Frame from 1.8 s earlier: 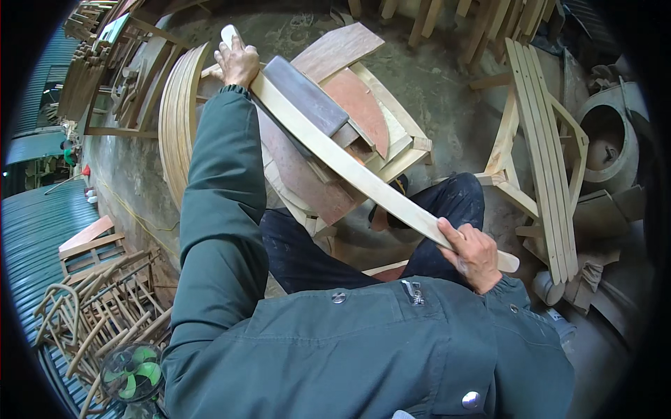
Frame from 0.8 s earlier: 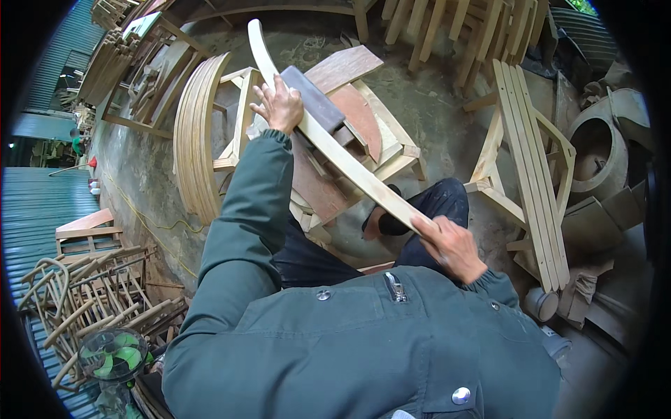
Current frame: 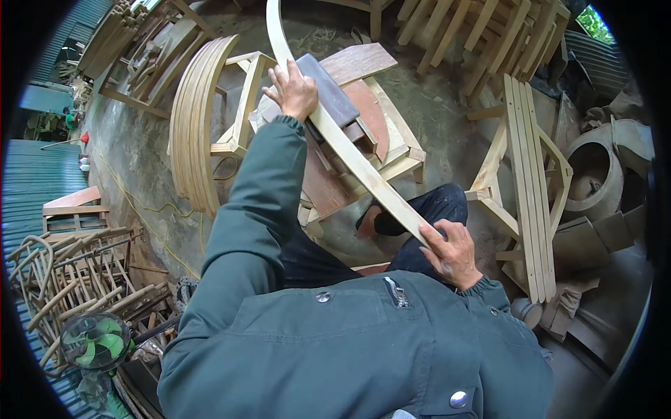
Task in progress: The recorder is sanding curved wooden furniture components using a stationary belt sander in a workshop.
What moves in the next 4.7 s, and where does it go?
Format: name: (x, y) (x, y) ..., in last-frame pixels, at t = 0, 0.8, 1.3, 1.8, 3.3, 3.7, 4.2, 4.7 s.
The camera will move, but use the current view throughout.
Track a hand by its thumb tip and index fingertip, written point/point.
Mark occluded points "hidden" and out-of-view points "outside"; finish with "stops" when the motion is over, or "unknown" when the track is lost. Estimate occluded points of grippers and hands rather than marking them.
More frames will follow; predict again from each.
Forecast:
curved wooden slat: (333, 136) (270, 78) (305, 87) (350, 132) (275, 53) (276, 58) (271, 46) (286, 61)
left hand: (308, 80)/(286, 61) (259, 38)/(254, 35) (287, 38)/(268, 27) (368, 133)/(339, 102) (270, 29)/(265, 27) (273, 41)/(265, 38) (271, 26)/(260, 23) (282, 38)/(264, 32)
right hand: (424, 251)/(423, 226) (351, 157)/(337, 132) (381, 181)/(365, 153) (423, 256)/(416, 236) (310, 92)/(292, 77) (316, 114)/(295, 99) (310, 89)/(290, 75) (334, 116)/(311, 98)

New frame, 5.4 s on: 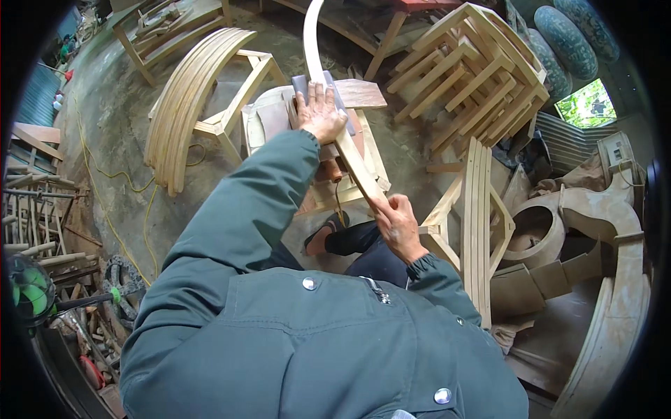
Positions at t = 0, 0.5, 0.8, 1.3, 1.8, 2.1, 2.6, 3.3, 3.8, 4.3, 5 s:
curved wooden slat: (335, 126) (323, 101) (317, 83) (334, 135) (358, 207) (361, 233) (341, 178) (331, 130) (340, 186) (340, 137) (389, 184)
left hand: (342, 113)/(328, 86) (325, 79)/(310, 57) (318, 53)/(307, 36) (320, 58)/(311, 40) (334, 118)/(319, 90) (341, 157)/(327, 123) (311, 85)/(301, 62) (314, 69)/(304, 51) unknown
right hand: (381, 217)/(374, 196) (361, 191)/(361, 159) (352, 171)/(347, 141) (394, 252)/(387, 227) (433, 324)/(434, 298) (440, 346)/(441, 323) (425, 297)/(424, 267) (386, 237)/(389, 206) (414, 308)/(417, 285) (371, 233)/(377, 200) (429, 327)/(433, 312)

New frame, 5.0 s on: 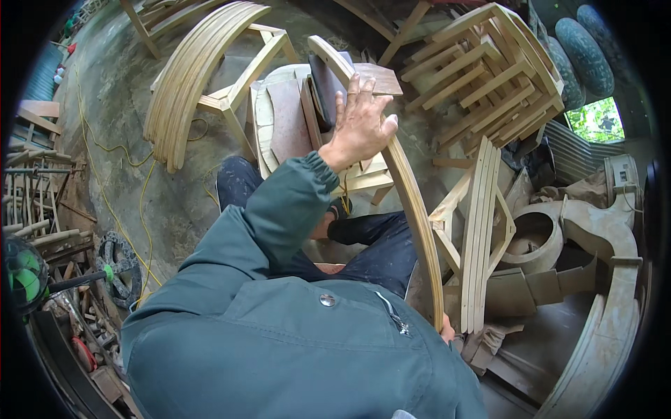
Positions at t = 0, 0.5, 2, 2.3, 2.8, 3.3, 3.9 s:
curved wooden slat: (404, 178) (359, 93) (406, 181) (418, 188) (510, 192) (530, 186) (527, 132)
left hand: (393, 122)/(388, 97) (372, 112)/(362, 88) (381, 92)/(372, 69) (384, 99)/(381, 86) (428, 119)/(422, 97) (417, 109)/(418, 96) (405, 92)/(405, 82)
right hand: (427, 325)/(433, 310) (364, 164)/(381, 133) (410, 327)/(427, 313) (431, 343)/(445, 328) (540, 391)/(553, 377) (470, 239)/(532, 195) (499, 99)/(503, 89)

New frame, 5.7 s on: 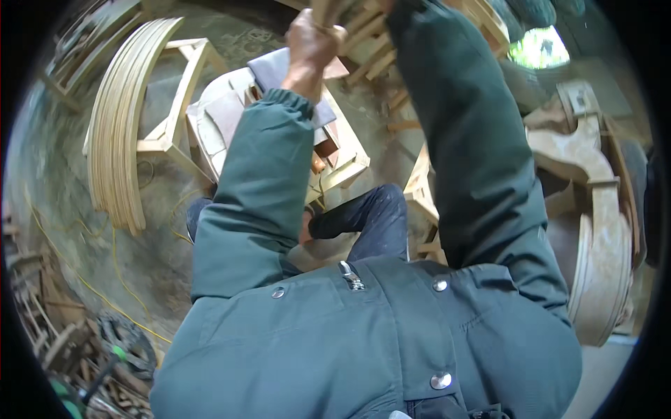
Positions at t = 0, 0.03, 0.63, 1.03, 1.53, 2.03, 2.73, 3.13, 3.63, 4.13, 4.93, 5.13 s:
curved wooden slat: (327, 8) (323, 12) (307, 23) (308, 17) (500, 150) (411, 168) (363, 134) (339, 107) (355, 125) (355, 131) (350, 132) (366, 154)
left hand: (338, 26)/(324, 21) (336, 26)/(323, 22) (322, 35)/(314, 37) (324, 27)/(310, 20) (373, 82)/(369, 77) (389, 147)/(374, 118) (325, 74)/(320, 69) (291, 49)/(289, 48) (306, 64)/(298, 52) (318, 73)/(309, 58) (294, 59)/(281, 46) (345, 99)/(314, 70)
right hand: outside outside outside outside (580, 277)/(615, 251) (468, 281)/(474, 257) (412, 247)/(420, 227) (390, 208)/(398, 187) (398, 230)/(406, 207) (398, 245)/(406, 223) (408, 266)/(420, 241) (410, 272)/(420, 250)

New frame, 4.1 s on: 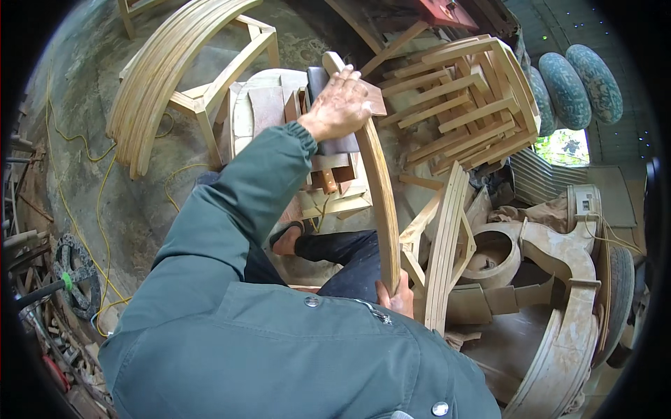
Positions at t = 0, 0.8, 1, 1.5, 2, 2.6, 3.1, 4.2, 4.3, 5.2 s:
curved wooden slat: (376, 168) (371, 168) (378, 192) (360, 149) (351, 116) (334, 88) (339, 91) (337, 76) (341, 82) (344, 166)
left hand: (363, 104)/(360, 88) (347, 83)/(339, 68) (378, 136)/(362, 101) (338, 70)/(328, 51) (328, 51)/(323, 39) (309, 42)/(310, 39) (328, 48)/(321, 31) (341, 47)/(328, 20) (341, 56)/(334, 26) (353, 159)/(350, 115)
right hand: (378, 284)/(392, 267) (380, 308)/(398, 287) (379, 315)/(395, 297) (378, 281)/(396, 255) (375, 226)/(385, 192) (346, 160)/(354, 130) (353, 191)/(368, 160) (352, 147)/(360, 121) (352, 164)/(361, 137) (332, 272)/(348, 253)

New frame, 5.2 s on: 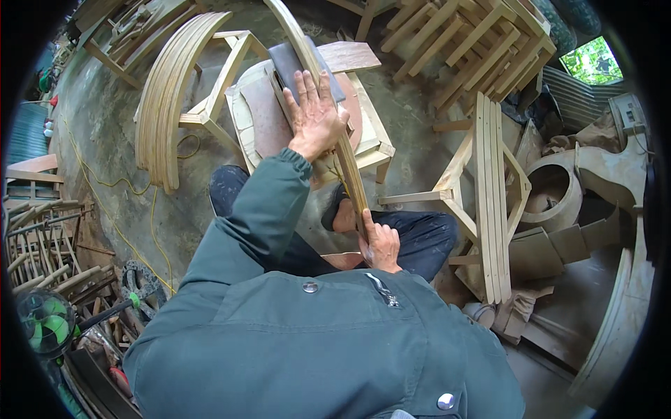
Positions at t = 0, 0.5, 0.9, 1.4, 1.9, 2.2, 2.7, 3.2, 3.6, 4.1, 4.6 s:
curved wooden slat: (333, 120) (309, 63) (297, 37) (282, 26) (304, 52) (311, 74) (333, 118) (320, 74) (309, 54) (328, 89) (349, 147)
left hand: (341, 111)/(319, 72) (304, 32)/(284, 7) (292, 13)/(269, 1) (287, 19)/(265, 7) (303, 26)/(286, 8) (306, 42)/(288, 20) (348, 122)/(332, 82) (322, 54)/(297, 21) (299, 26)/(268, 6) (315, 49)/(284, 22) (335, 97)/(307, 66)
right hand: (361, 233)/(367, 208) (333, 144)/(336, 117) (313, 88)/(312, 63) (293, 60)/(295, 37) (330, 119)/(331, 92) (343, 160)/(346, 129) (355, 222)/(370, 197) (355, 184)/(368, 154) (357, 136)/(365, 103) (369, 178)/(378, 148) (398, 260)/(409, 243)

